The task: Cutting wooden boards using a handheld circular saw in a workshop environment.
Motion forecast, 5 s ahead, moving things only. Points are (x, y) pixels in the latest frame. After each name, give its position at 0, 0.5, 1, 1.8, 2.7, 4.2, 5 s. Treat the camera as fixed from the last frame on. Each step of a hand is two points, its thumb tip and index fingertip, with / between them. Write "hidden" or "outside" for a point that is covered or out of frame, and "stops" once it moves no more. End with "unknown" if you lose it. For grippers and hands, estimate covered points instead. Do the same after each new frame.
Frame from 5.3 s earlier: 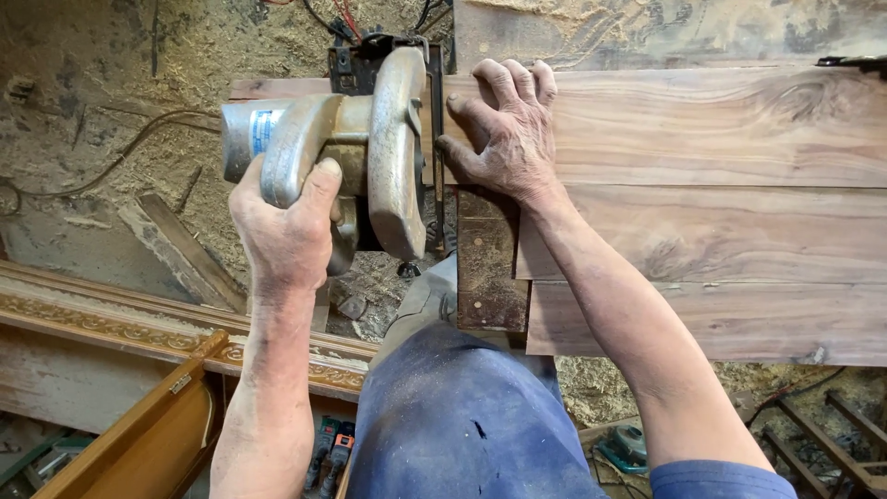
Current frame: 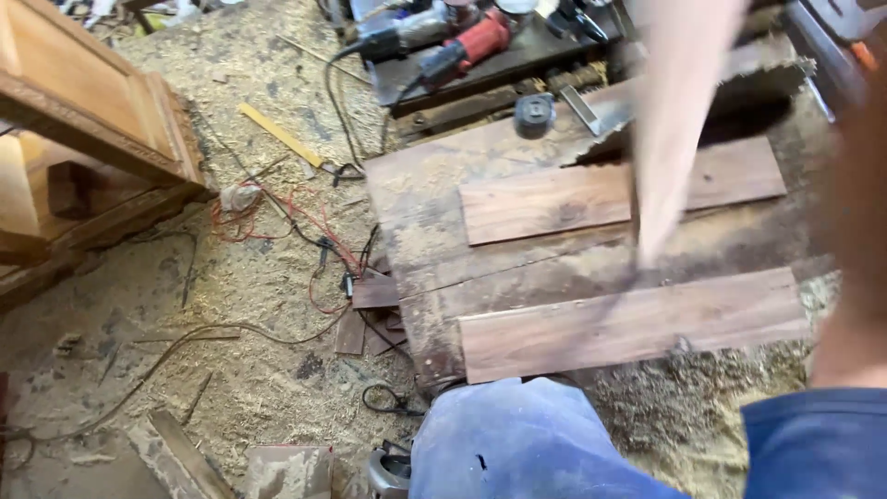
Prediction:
silver handheld circular saw: hidden hidden outside (264, 442) (327, 359) (328, 350) (327, 341)
long pale wooden board: hidden (499, 272) (479, 282) (480, 271) (478, 278) (469, 277) (463, 274)

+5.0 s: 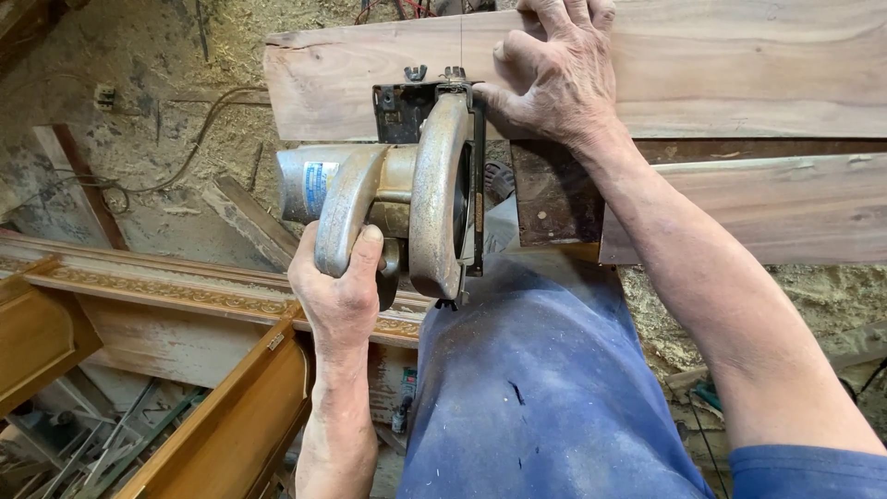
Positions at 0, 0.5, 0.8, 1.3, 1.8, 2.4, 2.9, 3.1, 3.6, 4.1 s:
silver handheld circular saw: (395, 191) (393, 184) (392, 176) (391, 161) (388, 144) (388, 124) (389, 106) (389, 94) (390, 73) (382, 87)
long pale wooden board: (644, 72) (645, 70) (646, 69) (645, 68) (649, 70) (675, 68) (688, 70) (688, 73) (690, 75) (751, 66)
left hand: (370, 230)/(359, 253) (370, 219)/(360, 239) (369, 212)/(359, 231) (366, 196)/(354, 222) (362, 177)/(352, 203) (356, 151)/(348, 168) (352, 127)/(344, 139) (351, 117)/(343, 132) (349, 90)/(338, 108) (319, 111)/(327, 112)
right hand: (473, 87)/(511, 67) (479, 87)/(513, 67) (477, 85)/(514, 70) (473, 85)/(515, 71) (480, 81)/(514, 71) (482, 83)/(513, 71) (479, 90)/(510, 72) (479, 91)/(510, 73) (476, 92)/(514, 72) (490, 75)/(522, 73)

